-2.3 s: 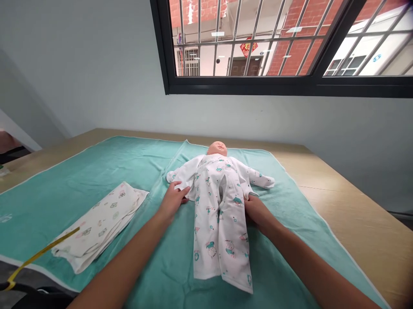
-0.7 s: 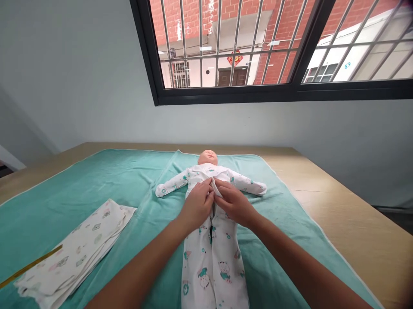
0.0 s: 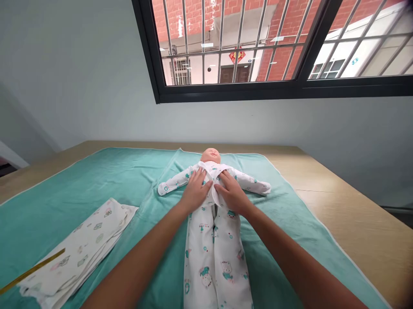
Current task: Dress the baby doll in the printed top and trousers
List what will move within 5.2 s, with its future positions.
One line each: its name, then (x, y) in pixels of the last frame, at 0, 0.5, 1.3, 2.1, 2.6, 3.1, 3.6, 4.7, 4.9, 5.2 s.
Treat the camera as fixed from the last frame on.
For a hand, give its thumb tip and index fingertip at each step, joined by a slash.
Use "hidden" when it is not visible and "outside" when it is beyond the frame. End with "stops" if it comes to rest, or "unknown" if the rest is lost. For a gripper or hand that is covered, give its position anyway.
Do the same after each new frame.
left hand: (210, 182)/(208, 172) (213, 169)/(216, 163) (212, 169)/(213, 163) (205, 162)/(210, 166) (210, 162)/(212, 162) (211, 162)/(211, 161) (209, 161)/(212, 160) (208, 161)/(211, 160) (208, 161)/(212, 160) (208, 161)/(214, 157)

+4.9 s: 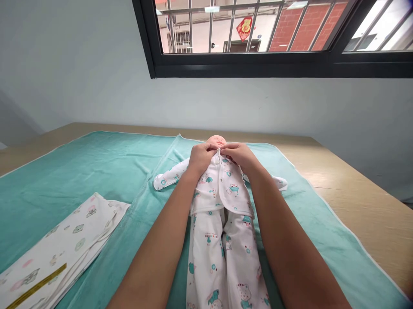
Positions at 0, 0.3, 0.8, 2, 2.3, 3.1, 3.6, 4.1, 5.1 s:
left hand: (216, 150)/(220, 150) (216, 150)/(224, 146) (214, 151)/(222, 150) (215, 180)/(218, 182) (222, 188)/(217, 187) (227, 181)/(215, 187) (227, 177)/(221, 183) (227, 178)/(221, 184) (232, 174)/(223, 177)
right hand: (223, 154)/(220, 154) (220, 153)/(217, 153) (220, 152)/(217, 153) (222, 186)/(229, 187) (230, 187)/(235, 190) (231, 183)/(232, 188) (227, 175)/(230, 181) (227, 175)/(229, 182) (224, 181)/(225, 182)

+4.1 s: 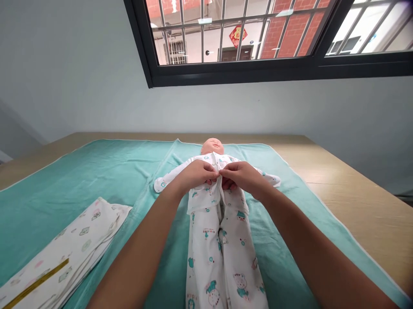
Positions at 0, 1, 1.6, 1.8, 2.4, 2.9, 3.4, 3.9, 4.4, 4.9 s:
left hand: (219, 177)/(214, 182) (224, 173)/(216, 176) (214, 173)/(213, 177) (216, 172)/(215, 177) (219, 179)/(212, 187) (216, 178)/(211, 188) (212, 176)/(209, 184) (217, 179)/(216, 183) (220, 180)/(221, 170) (221, 181)/(224, 171)

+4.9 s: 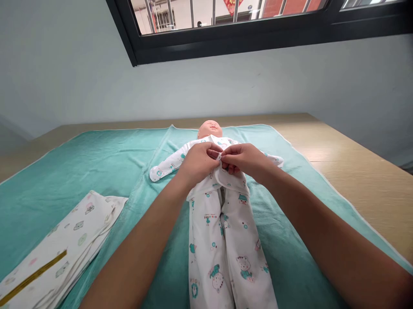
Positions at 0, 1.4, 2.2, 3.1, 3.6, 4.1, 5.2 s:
left hand: (221, 165)/(224, 153) (217, 163)/(222, 162) (216, 161)/(217, 153) (217, 159)/(215, 149) (218, 159)/(218, 152) (215, 160)/(221, 157) (216, 160)/(210, 169)

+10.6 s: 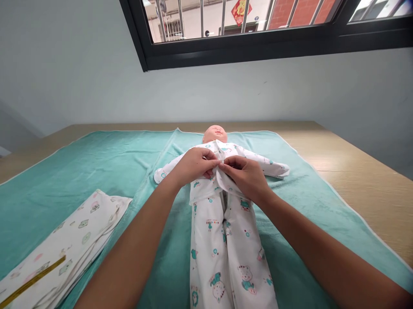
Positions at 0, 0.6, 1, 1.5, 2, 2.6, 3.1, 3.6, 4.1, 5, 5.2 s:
left hand: (224, 163)/(220, 167) (225, 165)/(224, 167) (225, 166)/(224, 168) (223, 165)/(224, 167) (217, 151)/(216, 156) (215, 154)/(217, 156) (218, 150)/(217, 152) (225, 147)/(220, 156) (220, 149)/(217, 153) (219, 153)/(219, 156) (217, 152)/(217, 155)
right hand: (221, 164)/(222, 169) (227, 166)/(225, 171) (226, 168)/(226, 172) (226, 168)/(223, 171) (227, 155)/(229, 166) (217, 156)/(231, 159) (222, 153)/(222, 156) (221, 154)/(217, 156) (222, 152)/(226, 157) (221, 154)/(227, 159) (222, 157)/(225, 159)

